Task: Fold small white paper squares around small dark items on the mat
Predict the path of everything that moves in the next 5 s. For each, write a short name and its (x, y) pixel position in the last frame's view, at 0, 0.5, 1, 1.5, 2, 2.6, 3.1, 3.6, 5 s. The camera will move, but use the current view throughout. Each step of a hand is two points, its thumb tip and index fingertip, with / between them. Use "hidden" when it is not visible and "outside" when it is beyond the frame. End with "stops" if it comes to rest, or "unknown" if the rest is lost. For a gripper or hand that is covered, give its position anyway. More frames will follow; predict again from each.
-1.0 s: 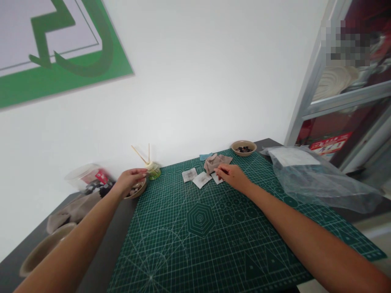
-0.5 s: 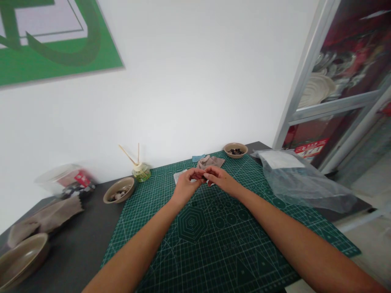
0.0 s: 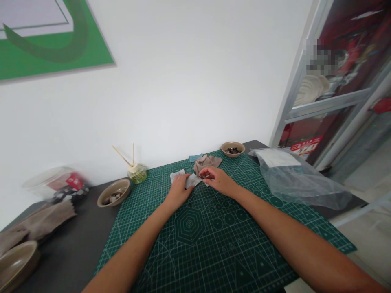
white paper square with grey smudge: (177, 176) (177, 176) (177, 176) (177, 176) (177, 176) (175, 180) (193, 202) (193, 205) (193, 206)
white paper square: (193, 181) (193, 196) (190, 202) (190, 200) (186, 198) (193, 186) (202, 178) stops
white paper square: (207, 177) (207, 177) (207, 177) (207, 177) (207, 177) (207, 177) (212, 169) stops
small dark bead: (201, 177) (199, 185) (192, 196) (191, 195) (192, 199) (194, 194) (201, 181) (193, 200) (193, 199)
left hand: (192, 186)/(193, 176) (188, 199)/(193, 188) (189, 201)/(193, 195) (187, 199)/(191, 196) (184, 194)/(185, 181) (181, 194)/(179, 183) (195, 211)/(197, 205) (191, 209)/(191, 198) (191, 209)/(192, 198)
right hand: (204, 180)/(199, 176) (202, 187)/(197, 184) (197, 197)/(191, 196) (195, 197)/(189, 198) (196, 200)/(191, 199) (196, 197)/(190, 191) (202, 184)/(197, 178) (196, 202)/(195, 202) (197, 201)/(194, 202)

